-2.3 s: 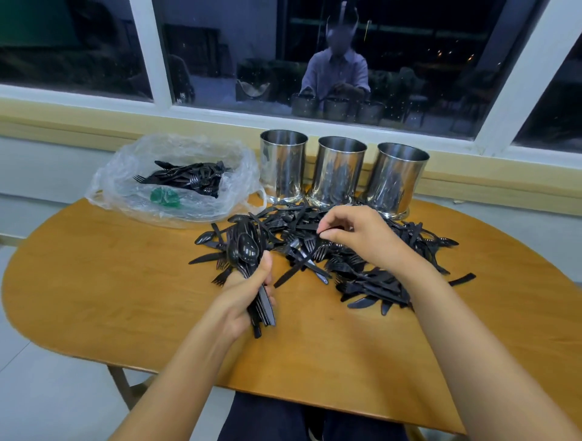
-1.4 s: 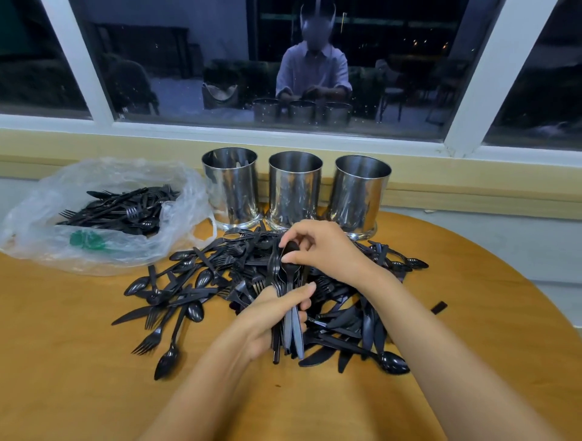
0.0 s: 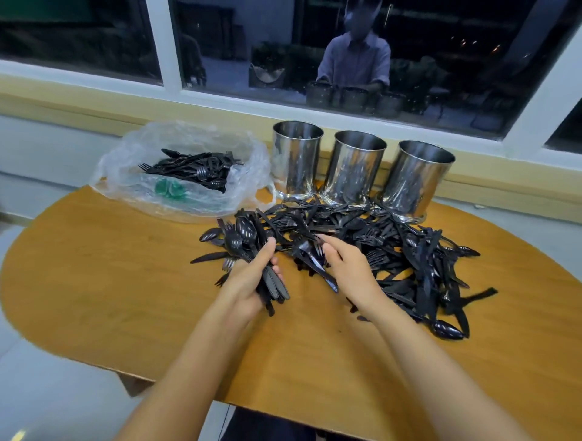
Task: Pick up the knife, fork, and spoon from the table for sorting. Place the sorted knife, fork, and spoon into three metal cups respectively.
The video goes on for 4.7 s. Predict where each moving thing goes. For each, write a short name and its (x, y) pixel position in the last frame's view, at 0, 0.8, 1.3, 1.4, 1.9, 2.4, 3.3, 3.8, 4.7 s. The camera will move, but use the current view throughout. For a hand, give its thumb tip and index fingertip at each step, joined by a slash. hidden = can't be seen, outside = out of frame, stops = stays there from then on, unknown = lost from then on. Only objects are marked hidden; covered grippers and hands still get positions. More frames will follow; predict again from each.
bunch of black plastic spoons: (255, 261) (303, 246) (327, 235) (327, 232) (324, 221) (314, 218) (272, 200) (260, 163) (306, 188)
bunch of black plastic knives: hidden (322, 225) (356, 220) (356, 217) (353, 209) (356, 215) (355, 169) (309, 107) hidden
bunch of black plastic forks: hidden (302, 222) (333, 212) (334, 208) (327, 198) (320, 198) (273, 184) (264, 151) (319, 171)
left hand: (278, 240)/(276, 254) (330, 235)/(335, 248) (358, 219)/(362, 230) (357, 216)/(364, 227) (345, 196)/(345, 196) (340, 200)/(353, 202) (292, 182)/(301, 185) (276, 147)/(283, 157) (335, 174)/(342, 187)
right hand: (326, 243)/(314, 233) (342, 196)/(334, 203) (339, 182)/(331, 192) (341, 182)/(334, 195) (347, 173)/(343, 185) (348, 171)/(352, 185) (360, 131)/(357, 142) (320, 72)/(321, 80) (307, 144)/(298, 153)

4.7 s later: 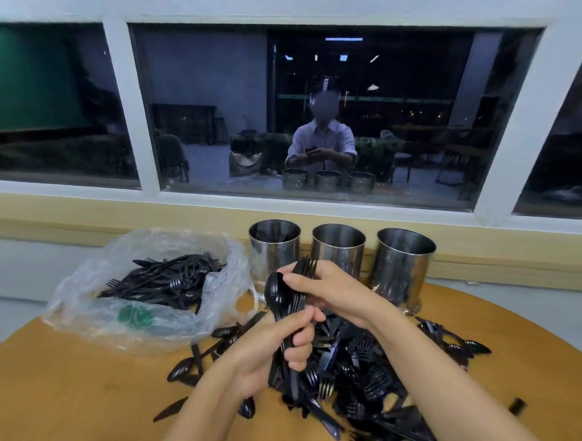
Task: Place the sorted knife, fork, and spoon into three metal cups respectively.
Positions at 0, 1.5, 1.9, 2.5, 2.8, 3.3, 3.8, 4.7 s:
bunch of black plastic spoons: (285, 327) (295, 307) (302, 297) (343, 313) (390, 273) (401, 245) hidden hidden
bunch of black plastic forks: (296, 305) (338, 234) hidden hidden hidden hidden hidden hidden
left hand: (315, 309)/(325, 320) (290, 283)/(312, 298) (308, 286)/(314, 302) (348, 308)/(356, 326) (346, 304)/(349, 301) (351, 305)/(358, 305) (361, 306)/(363, 297) (346, 251)/(349, 257)
right hand: (280, 277)/(272, 283) (330, 231)/(334, 232) (324, 231)/(332, 242) (344, 282)/(338, 275) (400, 247)/(398, 245) (401, 232)/(409, 229) (396, 298)/(397, 302) (424, 278)/(421, 277)

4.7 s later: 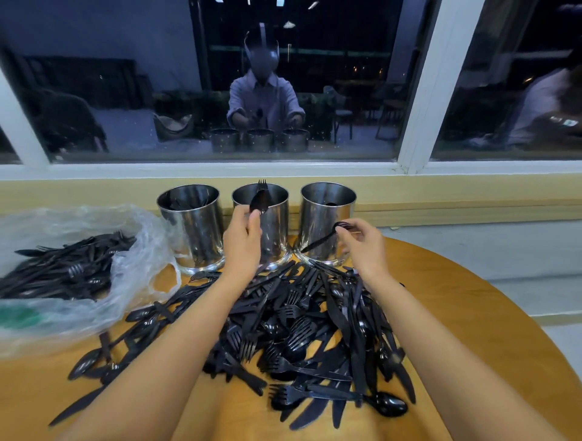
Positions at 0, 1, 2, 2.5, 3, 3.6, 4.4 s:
bunch of mixed black plastic cutlery: (255, 209) outside (170, 339) (186, 352) (170, 346) (163, 343) (180, 344)
black plastic fork: (326, 237) (256, 403) (174, 333) (192, 346) hidden hidden hidden
black plastic fork: hidden hidden hidden (228, 315) (173, 342) hidden hidden
left hand: (257, 210)/(262, 216) (230, 395)/(264, 395) (175, 318)/(189, 306) (191, 326)/(207, 317) (172, 323)/(186, 323) (165, 323)/(181, 318) (179, 324)/(198, 326)
right hand: (340, 228)/(336, 227) (250, 350)/(268, 366) (235, 298)/(231, 293) (240, 333)/(230, 326) (242, 318)/(237, 318) (228, 297)/(224, 294) (202, 341)/(199, 340)

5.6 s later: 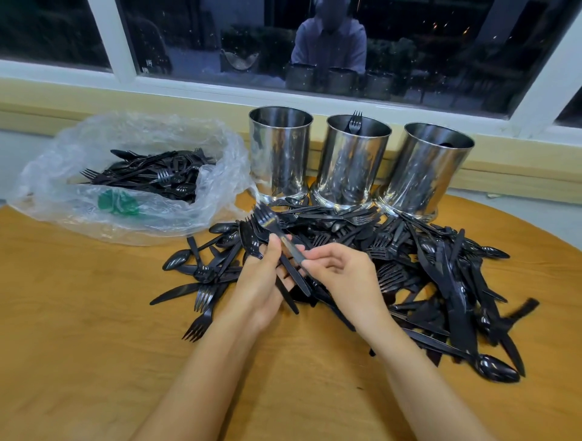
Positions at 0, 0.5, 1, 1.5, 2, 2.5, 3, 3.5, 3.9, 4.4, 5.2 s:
bunch of mixed black plastic cutlery: (273, 262) (259, 255) (258, 255) (261, 254) (274, 261) (254, 254) (256, 259) (259, 260) (265, 265) (273, 265) (263, 256)
black plastic fork: (286, 241) (259, 252) hidden hidden hidden hidden hidden hidden hidden hidden hidden
black plastic fork: hidden hidden hidden hidden (301, 242) (272, 257) hidden hidden hidden hidden hidden
black plastic spoon: hidden hidden hidden hidden hidden hidden hidden (359, 219) (352, 249) (335, 234) hidden
left hand: (274, 234)/(295, 235) (259, 229)/(272, 238) (258, 230)/(273, 236) (262, 232)/(276, 238) (277, 234)/(292, 242) (254, 227)/(271, 241) (253, 226)/(275, 235) (255, 228)/(276, 238) (263, 233)/(283, 244) (292, 230)/(292, 240) (271, 231)/(285, 230)
right hand: (305, 261)/(304, 256) (351, 241)/(345, 236) (340, 259)/(317, 254) (353, 220)/(345, 220) (310, 251)/(308, 247) (339, 230)/(334, 226) (299, 247)/(304, 234) (375, 214)/(376, 210) (376, 255)/(372, 256) (361, 253)/(356, 244) (387, 262)/(378, 248)

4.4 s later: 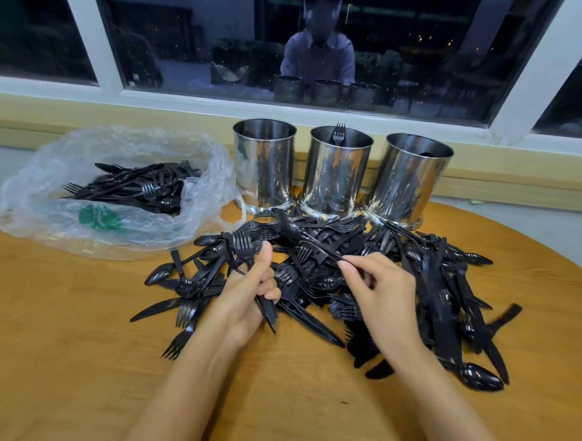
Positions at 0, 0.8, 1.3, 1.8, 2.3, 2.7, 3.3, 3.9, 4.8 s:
bunch of mixed black plastic cutlery: (255, 277) (245, 269) (249, 271) (261, 277) (234, 267) (242, 266) (272, 278) (259, 271) (262, 272)
black plastic spoon: hidden hidden (345, 264) (281, 256) hidden hidden hidden hidden hidden
black plastic knife: hidden hidden hidden hidden hidden hidden (307, 271) (274, 260) (274, 262)
black plastic knife: hidden hidden hidden hidden hidden hidden hidden (371, 239) (304, 246)
left hand: (273, 242)/(274, 252) (253, 243)/(267, 242) (259, 246)/(273, 245) (270, 241)/(288, 256) (240, 239)/(250, 241) (255, 242)/(265, 239) (294, 259)/(309, 255) (273, 250)/(283, 248) (275, 258)/(283, 254)
right hand: (342, 263)/(338, 254) (371, 271)/(362, 257) (369, 270)/(369, 269) (294, 276)/(289, 263) (332, 257)/(326, 244) (326, 244)/(322, 237) (320, 217)/(316, 223) (374, 243)/(378, 236) (320, 252)/(318, 244)

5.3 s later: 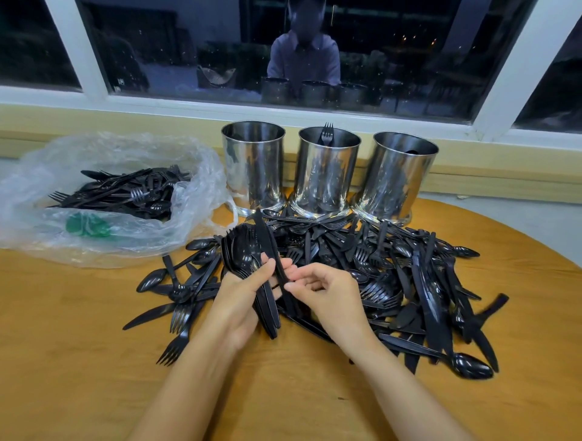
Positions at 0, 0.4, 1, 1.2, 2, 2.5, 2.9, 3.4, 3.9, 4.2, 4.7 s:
bunch of mixed black plastic cutlery: (259, 275) (258, 273) (258, 273) (259, 274) (257, 271) (253, 269) (256, 271) (254, 272) (262, 273) (276, 281) (271, 281)
black plastic knife: hidden hidden (358, 209) (329, 244) (269, 264) hidden hidden hidden hidden hidden hidden
black plastic spoon: hidden hidden hidden hidden hidden hidden hidden (325, 253) (326, 254) (295, 301) hidden
left hand: (275, 262)/(284, 259) (269, 260)/(279, 260) (268, 260)/(278, 258) (273, 260)/(283, 256) (269, 259)/(279, 266) (264, 258)/(274, 261) (265, 259)/(278, 268) (266, 261)/(279, 268) (273, 260)/(287, 269) (281, 257)/(300, 277) (291, 269)/(299, 275)
right hand: (287, 286)/(286, 277) (364, 255)/(353, 234) (369, 195)/(363, 186) (352, 201)/(347, 204) (341, 217)/(337, 210) (333, 245)/(344, 245) (338, 241)/(355, 253) (344, 268)/(336, 253) (361, 227)/(354, 221) (298, 244)/(300, 237) (287, 229)/(282, 208)

